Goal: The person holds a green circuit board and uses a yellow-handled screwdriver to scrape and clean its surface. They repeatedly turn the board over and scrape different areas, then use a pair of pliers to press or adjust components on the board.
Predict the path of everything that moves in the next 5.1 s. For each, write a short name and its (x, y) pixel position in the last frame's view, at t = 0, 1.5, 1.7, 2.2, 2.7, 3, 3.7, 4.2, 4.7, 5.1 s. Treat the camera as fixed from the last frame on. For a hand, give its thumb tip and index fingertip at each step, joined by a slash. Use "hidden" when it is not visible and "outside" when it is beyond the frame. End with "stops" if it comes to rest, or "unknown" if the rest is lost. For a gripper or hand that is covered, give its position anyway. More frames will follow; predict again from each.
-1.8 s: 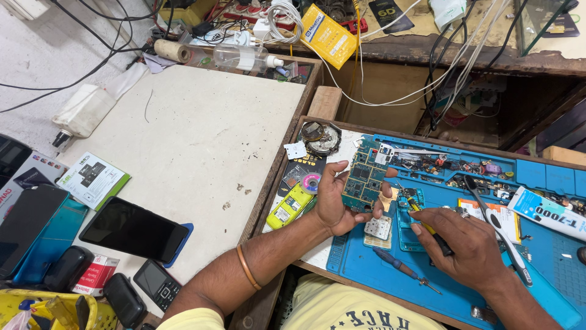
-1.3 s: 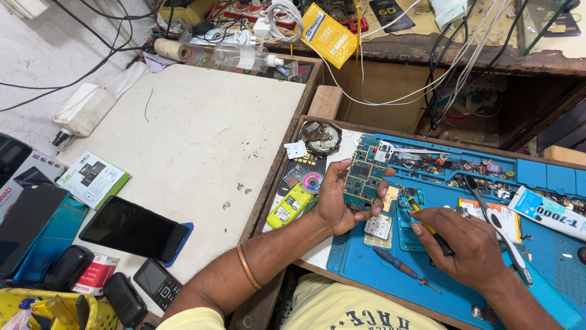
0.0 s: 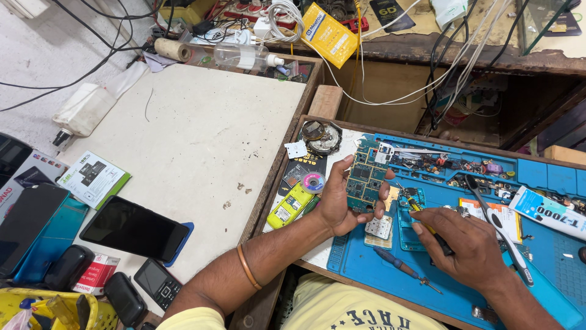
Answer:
green circuit board with gold shield outlines: (368, 174) (388, 198) (388, 198) (387, 199) (387, 199) (388, 199) (389, 199) (395, 207) (401, 225) (399, 228)
yellow and black screwdriver: (424, 221) (467, 195) (473, 196) (474, 199) (481, 198) (481, 197) (478, 201) (483, 189) (467, 208) (473, 205)
left hand: (349, 154)/(391, 175) (372, 172)/(415, 202) (371, 172)/(414, 202) (370, 171)/(414, 200) (371, 172)/(415, 202) (371, 173)/(415, 202) (374, 173)/(414, 201) (382, 180)/(411, 205) (397, 196)/(408, 225) (391, 185)/(402, 229)
right hand: (418, 229)/(416, 217) (457, 209)/(448, 198) (454, 209)/(454, 188) (501, 209)/(457, 198) (507, 197)/(462, 189) (509, 196)/(463, 184) (465, 208)/(460, 208) (447, 213)/(454, 207) (429, 243)/(452, 191) (412, 259)/(429, 219)

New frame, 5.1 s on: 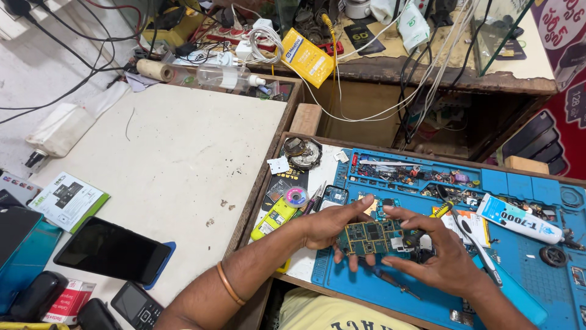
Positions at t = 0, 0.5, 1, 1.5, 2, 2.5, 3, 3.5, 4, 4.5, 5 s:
green circuit board with gold shield outlines: (376, 237) (381, 238) (384, 229) (386, 225) (391, 215) (391, 219) (391, 214) (383, 225) (379, 227) stops
yellow and black screwdriver: (440, 213) (437, 215) (441, 216) (446, 212) (453, 200) (451, 204) (459, 204) (448, 207) stops
left hand: (367, 197)/(380, 239) (370, 197)/(369, 185) (263, 146)/(228, 21) (265, 62)/(242, 28) (295, 116)/(280, 102) (292, 95)/(272, 71) (367, 211)/(361, 144) (373, 246)/(384, 202) (374, 254)/(379, 206) (373, 254)/(380, 213) (375, 251)/(380, 205)
right hand: (389, 266)/(402, 227) (387, 263)/(405, 227) (390, 250)/(410, 224) (390, 248)/(409, 219) (394, 241)/(420, 215) (395, 243)/(421, 216) (400, 239)/(426, 213) (395, 249)/(418, 219) stops

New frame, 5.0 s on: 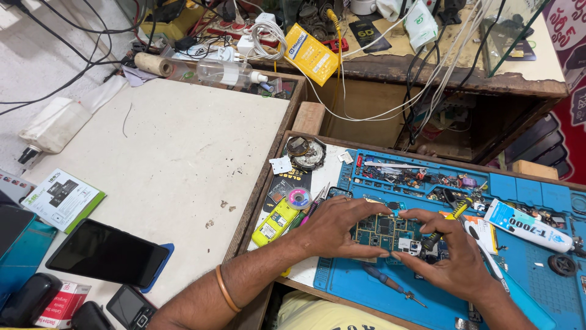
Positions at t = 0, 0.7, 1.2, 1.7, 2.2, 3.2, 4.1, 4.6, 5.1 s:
green circuit board with gold shield outlines: (386, 234) (388, 239) (387, 227) (396, 216) stops
yellow and black screwdriver: (456, 214) (452, 215) (467, 213) (487, 204) (486, 203) (486, 206) stops
left hand: (382, 259)/(387, 211) (381, 263)/(389, 218) (381, 251)/(385, 206) (375, 241)/(377, 193) (369, 242)/(375, 194) (370, 240)/(375, 194) (372, 238)/(375, 191) (369, 234)/(378, 186) (368, 235)/(380, 188)
right hand: (401, 258)/(424, 228) (400, 262)/(420, 230) (406, 252)/(436, 223) (419, 247)/(454, 216) (420, 246)/(454, 215) (422, 245)/(455, 218) (419, 245)/(453, 216) (422, 246)/(455, 217) (420, 251)/(453, 219)

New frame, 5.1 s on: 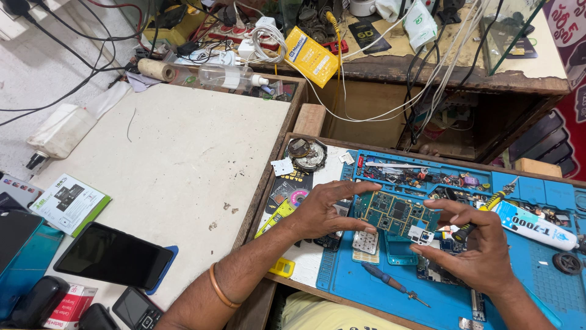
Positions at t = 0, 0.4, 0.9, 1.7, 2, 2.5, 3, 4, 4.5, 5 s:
green circuit board with gold shield outlines: (397, 215) (398, 215) (397, 218) (393, 219) (393, 220) (389, 220) stops
yellow and black screwdriver: (489, 204) (487, 205) (486, 206) (481, 206) (480, 206) (475, 205) (475, 205) (474, 205) stops
left hand: (368, 235)/(378, 188) (367, 235)/(378, 188) (367, 240)/(375, 192) (370, 242)/(378, 194) (368, 244)/(375, 196) (368, 245)/(373, 196) (367, 244)/(370, 196) (367, 245)/(366, 197) (368, 248)/(368, 199) (369, 249)/(380, 202)
right hand: (421, 250)/(453, 217) (422, 250)/(453, 218) (423, 252)/(453, 220) (419, 251)/(448, 220) (418, 253)/(449, 220) (417, 247)/(445, 217) (417, 248)/(444, 216) (416, 249)/(442, 215) stops

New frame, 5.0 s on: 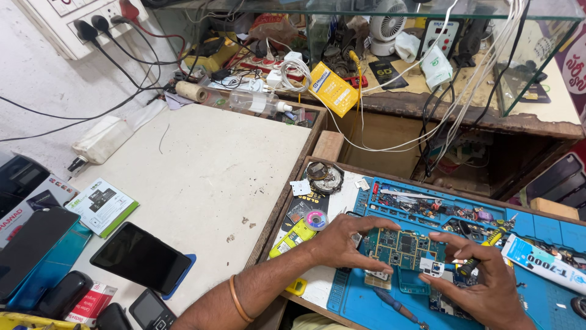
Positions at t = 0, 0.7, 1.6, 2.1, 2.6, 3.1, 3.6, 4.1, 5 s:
yellow and black screwdriver: (489, 242) (488, 241) (498, 241) (498, 240) (497, 239) (495, 237) (495, 237) (493, 237) (501, 240)
left hand: (385, 274)/(398, 229) (384, 273)/(394, 231) (384, 268)/(394, 220) (383, 266)/(390, 218) (381, 265)/(386, 220) (381, 269)/(385, 223) stops

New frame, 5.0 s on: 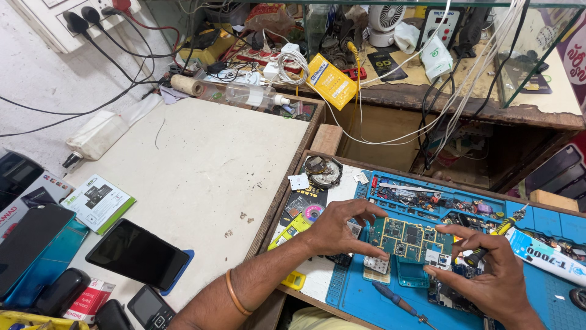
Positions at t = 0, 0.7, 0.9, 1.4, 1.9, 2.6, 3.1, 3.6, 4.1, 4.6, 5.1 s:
green circuit board with gold shield outlines: (411, 243) (435, 220) (435, 221) (431, 225) (433, 225) (429, 228) stops
yellow and black screwdriver: (500, 231) (521, 230) (515, 228) (507, 224) (507, 223) (460, 256) (458, 254) (478, 260) (433, 262) (432, 263) (420, 251)
green circuit board with white keypad and SIM slots: (376, 261) (383, 244) (384, 244) (380, 248) (362, 201) (403, 245) (408, 241) (392, 237) (383, 235) (382, 236) (370, 229)
left hand: (380, 260)/(384, 217) (392, 263)/(386, 219) (394, 271)/(385, 216) (383, 244)/(392, 212) (351, 194)/(356, 180) (377, 229)/(374, 231) (382, 221)/(393, 207) (376, 214)/(385, 199) (376, 212)/(384, 200) (380, 218)/(385, 200) (374, 209)/(380, 196)
right hand: (436, 270)/(465, 242) (440, 250)/(482, 228) (439, 250)/(478, 228) (435, 255)/(467, 225) (434, 251)/(465, 218) (430, 266)/(443, 253) (425, 268)/(441, 253) (476, 260)/(458, 228) (439, 272)/(430, 255) (436, 272)/(428, 256) (418, 273)/(418, 258)

